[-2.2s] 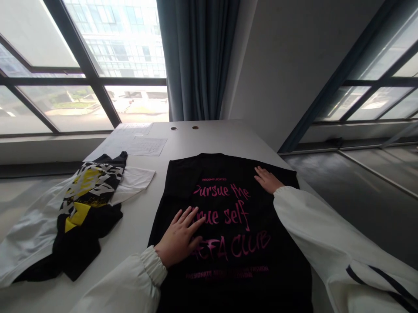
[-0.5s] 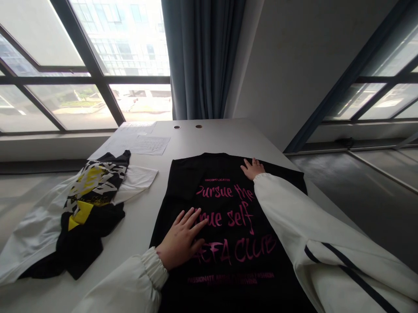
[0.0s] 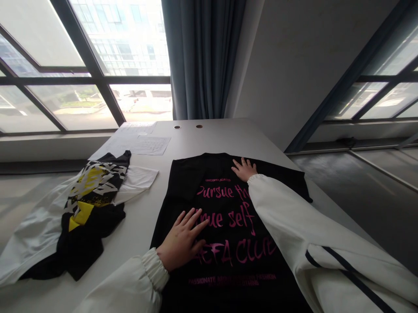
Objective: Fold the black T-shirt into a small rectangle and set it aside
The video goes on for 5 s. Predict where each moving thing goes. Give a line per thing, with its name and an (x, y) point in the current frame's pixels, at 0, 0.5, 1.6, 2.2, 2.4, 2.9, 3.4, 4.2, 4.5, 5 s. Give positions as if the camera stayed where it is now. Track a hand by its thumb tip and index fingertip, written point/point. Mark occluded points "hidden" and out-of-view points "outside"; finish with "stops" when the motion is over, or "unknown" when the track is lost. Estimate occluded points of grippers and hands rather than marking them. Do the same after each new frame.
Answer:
right hand: (232, 167)/(235, 160) (231, 169)/(232, 163) (235, 166)/(243, 161) (256, 176)/(262, 169) (273, 179)/(277, 174) (279, 183)/(282, 176) (263, 170)/(265, 165) (299, 180)/(300, 180) (297, 176)/(297, 168) (274, 168)/(267, 162)

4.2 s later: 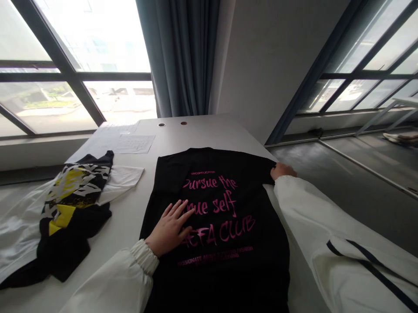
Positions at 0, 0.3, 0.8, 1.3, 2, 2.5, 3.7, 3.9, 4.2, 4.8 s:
right hand: (274, 167)/(276, 167) (272, 163)/(272, 157) (252, 157)/(246, 153) (221, 186)/(218, 174) (255, 183)/(251, 180) (260, 184)/(252, 182) (235, 157)/(242, 152) (235, 158)/(240, 152) (230, 165)/(235, 159) (229, 162)/(233, 156)

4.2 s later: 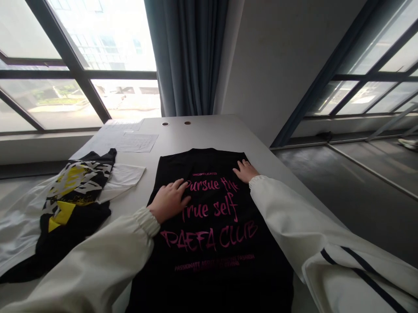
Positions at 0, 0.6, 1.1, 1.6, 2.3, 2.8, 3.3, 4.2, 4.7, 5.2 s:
black T-shirt with pink lettering: (210, 219) (210, 219) (210, 219) (210, 219) (210, 219) (210, 219) (210, 219) (214, 209) stops
left hand: (190, 198)/(190, 184) (182, 167)/(176, 160) (181, 162)/(174, 157) (178, 159)/(170, 154) (179, 173)/(172, 164) (181, 190)/(178, 178) (179, 189)/(181, 182) (244, 182)/(242, 183) (242, 179)/(245, 173) (239, 178)/(238, 177)
right hand: (233, 168)/(239, 161) (232, 165)/(237, 159) (231, 162)/(235, 156) (228, 157)/(233, 152) (228, 171)/(227, 162) (237, 186)/(235, 176) (255, 181)/(252, 178) (260, 179)/(253, 175) (244, 184)/(240, 173) (246, 192)/(242, 181)

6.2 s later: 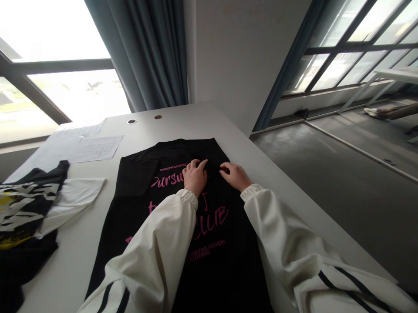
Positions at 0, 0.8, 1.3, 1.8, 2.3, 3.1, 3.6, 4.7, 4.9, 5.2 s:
left hand: (205, 171)/(207, 161) (207, 171)/(211, 166) (218, 180)/(219, 179) (219, 180)/(222, 174) (218, 174)/(218, 175) (218, 176)/(216, 167) (213, 174)/(202, 162) (147, 163)/(140, 157) (140, 164)/(130, 159) (141, 162)/(132, 157)
right hand: (221, 171)/(219, 169) (231, 171)/(221, 165) (232, 170)/(227, 172) (225, 171)/(222, 172) (229, 173)/(221, 170) (232, 171)/(223, 170) (214, 154)/(209, 148) (203, 154)/(205, 147) stops

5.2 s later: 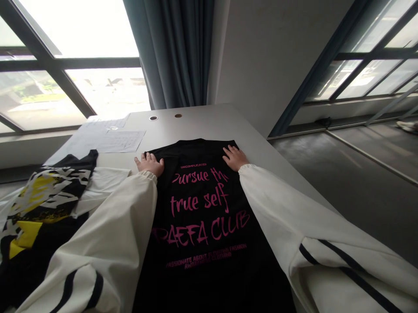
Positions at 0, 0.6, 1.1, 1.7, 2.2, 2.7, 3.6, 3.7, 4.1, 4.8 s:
left hand: (162, 158)/(153, 152) (170, 154)/(164, 149) (170, 155)/(163, 150) (175, 157)/(168, 149) (169, 155)/(161, 150) (168, 155)/(159, 150) (153, 195)/(147, 182) (152, 196)/(147, 182) (151, 196)/(149, 182) (153, 195)/(154, 183)
right hand: (223, 156)/(224, 148) (223, 156)/(224, 148) (223, 156)/(224, 148) (223, 156)/(224, 148) (223, 156)/(224, 148) (223, 156)/(224, 148) (224, 155)/(225, 148) (224, 155)/(225, 147) (225, 150)/(229, 144) (231, 184)/(228, 171)

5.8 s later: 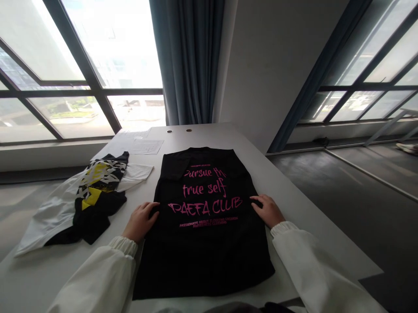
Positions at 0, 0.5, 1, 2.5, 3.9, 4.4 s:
black T-shirt with pink lettering: (204, 197) (205, 198) (205, 201) (206, 201) (205, 206) (205, 208)
left hand: (157, 212)/(160, 205) (157, 218)/(158, 212) (151, 229)/(152, 223) (208, 207)/(208, 193) (140, 261)/(136, 262) (141, 273)/(141, 259)
right hand: (253, 203)/(248, 197) (256, 207)/(254, 194) (267, 217)/(265, 209) (218, 197)/(218, 185) (275, 233)/(268, 218) (296, 275)/(288, 262)

